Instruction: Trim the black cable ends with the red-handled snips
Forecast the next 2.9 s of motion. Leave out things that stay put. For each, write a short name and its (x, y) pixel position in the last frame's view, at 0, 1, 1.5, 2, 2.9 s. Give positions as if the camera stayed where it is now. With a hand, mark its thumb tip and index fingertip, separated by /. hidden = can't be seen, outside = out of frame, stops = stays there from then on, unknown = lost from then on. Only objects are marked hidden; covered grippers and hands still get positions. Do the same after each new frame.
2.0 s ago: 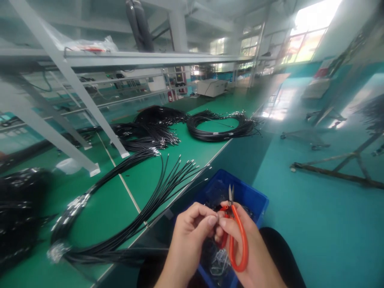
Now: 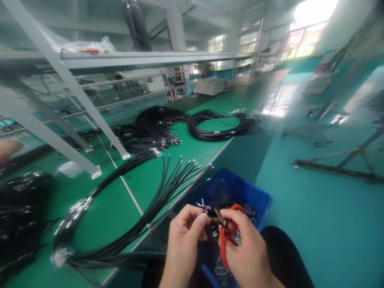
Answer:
red-handled snips: (227, 226) (229, 240) (233, 242) (232, 246) (257, 224)
black cable with metal tip: (206, 213) (210, 209) (210, 210) (211, 210) (225, 225)
left hand: (209, 216)/(209, 221) (212, 215)/(213, 216) (211, 214)/(214, 216) (210, 213)/(214, 214) (220, 230)/(223, 233)
right hand: (221, 229)/(220, 216) (211, 238)/(214, 235) (215, 238)/(217, 239) (220, 251)/(222, 240) (238, 208)/(245, 198)

